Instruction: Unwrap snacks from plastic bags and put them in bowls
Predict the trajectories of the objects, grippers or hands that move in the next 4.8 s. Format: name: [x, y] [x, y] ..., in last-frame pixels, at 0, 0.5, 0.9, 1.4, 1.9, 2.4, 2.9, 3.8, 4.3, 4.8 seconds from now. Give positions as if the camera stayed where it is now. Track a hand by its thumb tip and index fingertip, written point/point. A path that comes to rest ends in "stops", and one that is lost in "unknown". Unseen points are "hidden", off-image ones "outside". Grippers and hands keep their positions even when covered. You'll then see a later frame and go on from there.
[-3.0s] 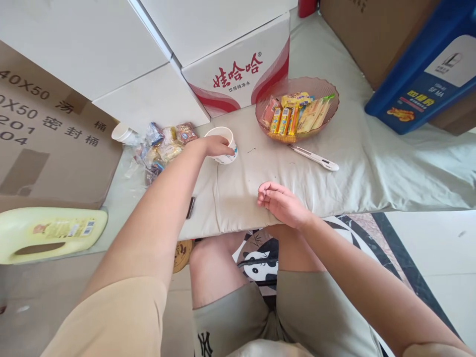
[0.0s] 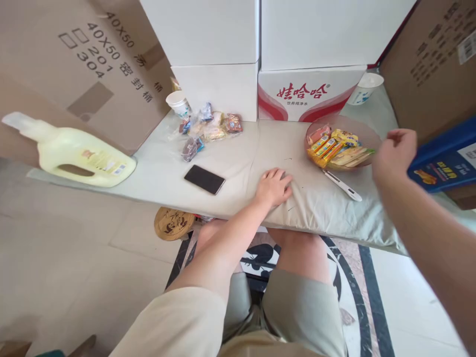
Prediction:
clear plastic bag: [190, 148] [191, 146] [191, 145] [235, 143] [280, 172] [281, 177] [284, 179] [278, 181] [280, 185] [281, 182]
brown wrapped snack bars: [190, 150] [191, 148] [192, 146] [241, 158] [280, 182] [281, 191] [285, 182] [279, 181] [280, 185] [281, 182]
white utility knife: [343, 185] [343, 185] [343, 185] [343, 185] [343, 185] [343, 185] [343, 185] [343, 185] [343, 185] [319, 193]
left hand: [288, 188]/[290, 180] [214, 158]/[206, 150] [199, 152]/[191, 146] [233, 167]/[239, 156] [267, 190]/[267, 173] [278, 195]/[277, 185] [284, 185]/[275, 167] [274, 178]/[270, 168] [278, 188]/[280, 175] [281, 187]/[271, 167]
right hand: [378, 143]/[374, 138] [287, 195]/[283, 189] [286, 194]/[283, 190] [286, 195]/[284, 187] [286, 195]/[286, 180] [289, 187]/[291, 184] [286, 189]/[302, 170] [284, 198]/[277, 183] [313, 194]/[310, 187] [320, 206]/[320, 194]

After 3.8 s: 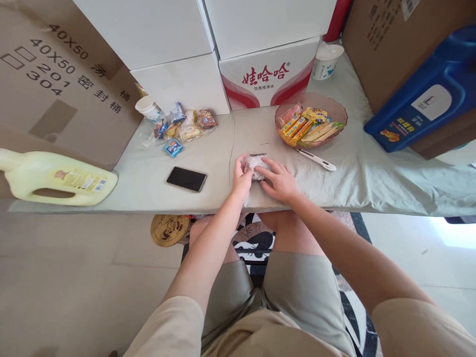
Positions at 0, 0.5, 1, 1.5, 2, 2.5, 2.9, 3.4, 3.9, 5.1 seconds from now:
clear plastic bag: [257, 167] [259, 171] [259, 168] [261, 169] [265, 187] [269, 186] [258, 179] [251, 173] [246, 175] [257, 177]
brown wrapped snack bars: [257, 167] [259, 171] [259, 167] [258, 169] [270, 189] [274, 192] [263, 193] [255, 174] [255, 174] [277, 187]
white utility knife: [318, 160] [318, 160] [294, 170] [292, 192] [314, 170] stops
left hand: [251, 164]/[247, 155] [257, 173]/[256, 160] [260, 172]/[247, 155] [263, 173]/[253, 161] [238, 165]/[241, 174] [239, 180]/[239, 185] [232, 167]/[233, 175] [226, 152]/[225, 158] [221, 152]/[222, 159] [231, 168]/[233, 174]
right hand: [263, 181]/[255, 169] [290, 173]/[287, 167] [296, 182]/[296, 171] [303, 201]/[293, 188] [276, 194]/[274, 178] [323, 167]/[321, 165] [272, 194]/[264, 180] [271, 180]/[265, 176] [273, 185]/[274, 187] [286, 185]/[276, 179]

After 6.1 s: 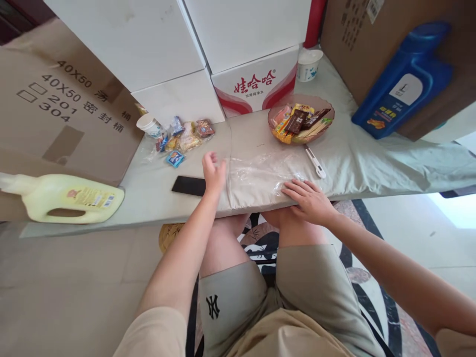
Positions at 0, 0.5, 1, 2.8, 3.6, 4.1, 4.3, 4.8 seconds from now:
clear plastic bag: [259, 178] [266, 180] [252, 187] [253, 210] [252, 206] [253, 205] [252, 224] [258, 229]
right hand: [295, 204]/[282, 190] [304, 205]/[300, 207] [290, 196]/[289, 195] [290, 206]/[284, 187] [255, 199]/[260, 195] [269, 216]/[267, 198] [260, 229]/[256, 218] [280, 203]/[276, 198]

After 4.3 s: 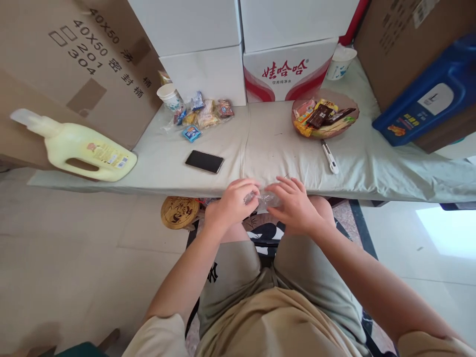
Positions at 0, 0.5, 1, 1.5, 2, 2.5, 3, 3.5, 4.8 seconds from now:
clear plastic bag: [264, 199] [271, 202] [269, 194] [286, 194] [253, 167] [237, 165] [237, 169] [239, 171] [277, 127]
white paper bowl with blue print: [170, 96] [170, 96] [170, 96] [170, 96] [170, 96] [168, 97] [160, 96] [92, 59] [263, 134]
left hand: [253, 197]/[257, 197] [254, 191]/[249, 189] [259, 187]/[257, 189] [270, 187]/[264, 191] [240, 162]/[235, 152] [168, 101]/[168, 98] [159, 107]/[160, 110] [106, 70]/[103, 79] [262, 140]/[260, 129]
right hand: [271, 205]/[268, 195] [298, 180]/[291, 179] [282, 183]/[283, 187] [308, 178]/[299, 195] [265, 169]/[270, 170] [248, 160]/[247, 161] [248, 162]/[247, 163] [250, 162]/[247, 163] [288, 129]/[293, 125]

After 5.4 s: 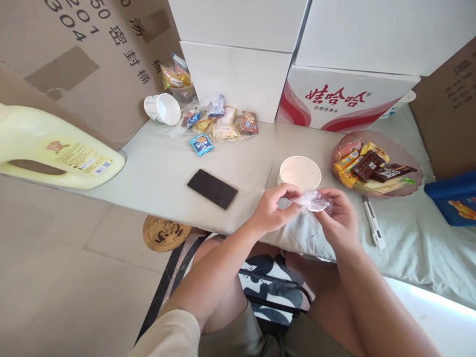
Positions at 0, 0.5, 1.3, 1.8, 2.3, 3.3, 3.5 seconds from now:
clear plastic bag: [309, 202] [296, 176] hidden hidden hidden hidden hidden
left hand: [301, 204]/[299, 198] [265, 173]/[264, 185] [275, 222]/[276, 221] [274, 222]/[275, 217] [274, 221]/[274, 216] [264, 238]/[265, 238] [272, 223]/[273, 222]
right hand: [307, 204]/[318, 192] [289, 171]/[292, 171] outside outside unknown

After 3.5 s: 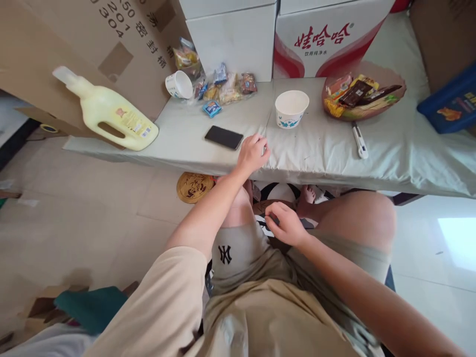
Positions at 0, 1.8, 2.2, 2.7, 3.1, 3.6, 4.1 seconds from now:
clear bag of red-brown snacks: [248, 83] [244, 88] [299, 128] [288, 141] [283, 141] [295, 142] [292, 144]
left hand: [266, 148]/[267, 149] [246, 79]/[251, 87] [284, 119]/[287, 125] [286, 134]/[286, 129] [276, 133]/[284, 130] [295, 152]/[294, 135] [292, 151]/[287, 147]
right hand: [267, 216]/[266, 218] [257, 156]/[257, 163] [295, 134]/[306, 122] [294, 138]/[296, 132] [286, 150]/[283, 146] [300, 145]/[299, 141] [292, 146]/[296, 134]

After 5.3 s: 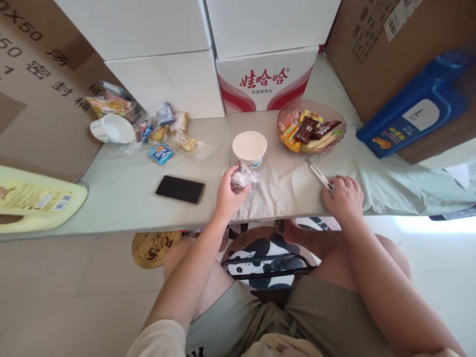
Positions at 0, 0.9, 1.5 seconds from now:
white utility knife: [321, 178] [301, 183] [305, 179]
clear bag of red-brown snacks: [245, 178] [249, 180] [266, 194]
right hand: [325, 188]/[326, 182] [307, 193]/[300, 179] [290, 201]/[285, 184]

